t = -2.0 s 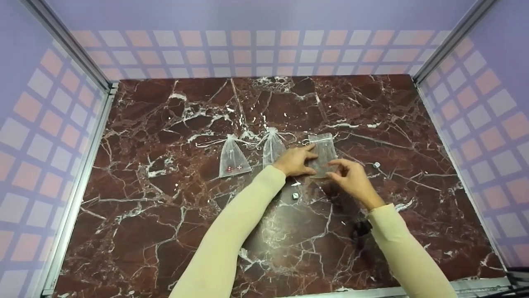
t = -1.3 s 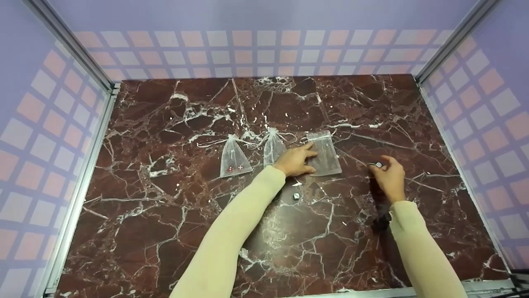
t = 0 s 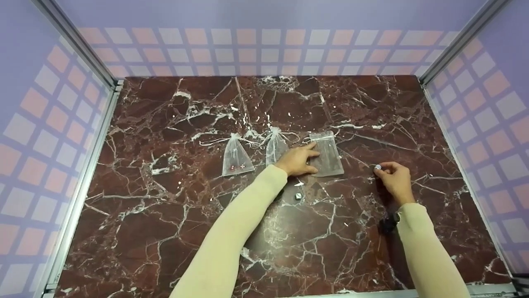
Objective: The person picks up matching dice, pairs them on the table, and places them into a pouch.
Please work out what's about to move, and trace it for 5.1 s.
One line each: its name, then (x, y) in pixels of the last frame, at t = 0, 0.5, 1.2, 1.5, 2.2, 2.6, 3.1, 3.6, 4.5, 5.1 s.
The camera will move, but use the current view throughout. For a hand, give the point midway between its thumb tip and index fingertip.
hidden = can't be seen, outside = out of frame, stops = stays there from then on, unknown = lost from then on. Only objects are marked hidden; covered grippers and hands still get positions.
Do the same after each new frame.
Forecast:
small white die: (378, 167) (362, 170) (322, 187) (310, 193) (303, 196) stops
sheer white drawstring pouch: (327, 155) (327, 155) hidden hidden (326, 155) (326, 153) (326, 159) (323, 158) (304, 166) (302, 167)
right hand: (374, 165) (358, 168) (318, 185) (307, 191) (300, 195) (319, 168) (334, 154) (333, 153) (311, 166) (309, 165)

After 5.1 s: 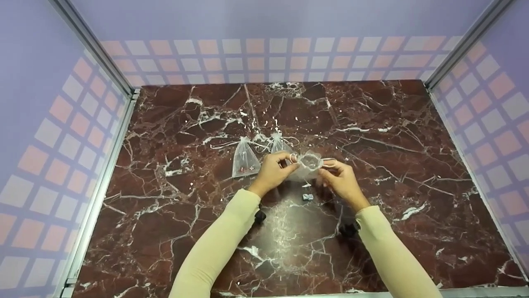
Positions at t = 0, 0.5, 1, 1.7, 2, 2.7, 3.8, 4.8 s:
small white die: (310, 197) (310, 197) (310, 197) (310, 197) (311, 197) (313, 193) (319, 158) (302, 183)
right hand: (316, 165) (316, 164) (314, 167) (307, 191) (306, 194) (308, 191) (315, 157) (314, 159)

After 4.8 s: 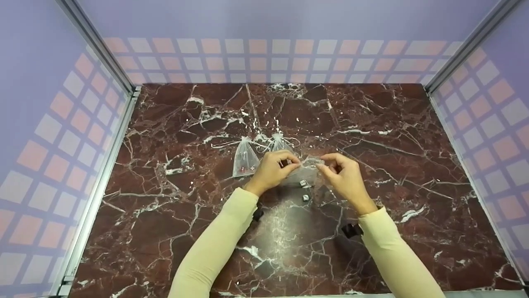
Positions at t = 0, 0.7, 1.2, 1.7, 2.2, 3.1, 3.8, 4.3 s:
small white die: (305, 198) (305, 198) (306, 198) (306, 198) (305, 197) (306, 180) (315, 161) (302, 180)
right hand: (316, 160) (306, 184) (302, 194) (302, 195) (301, 194) (303, 179) (311, 160) (309, 162)

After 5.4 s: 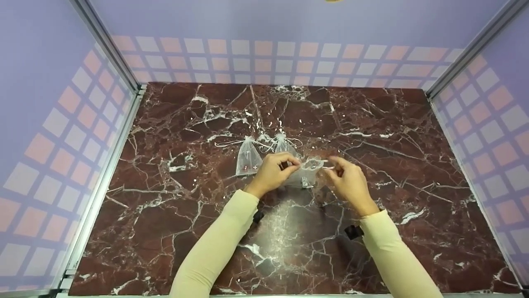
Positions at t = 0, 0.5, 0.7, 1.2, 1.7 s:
small white die: (304, 180) (304, 180) (304, 180) (309, 180) (317, 178)
right hand: (323, 162) (321, 165) (320, 165) (331, 160) (344, 155)

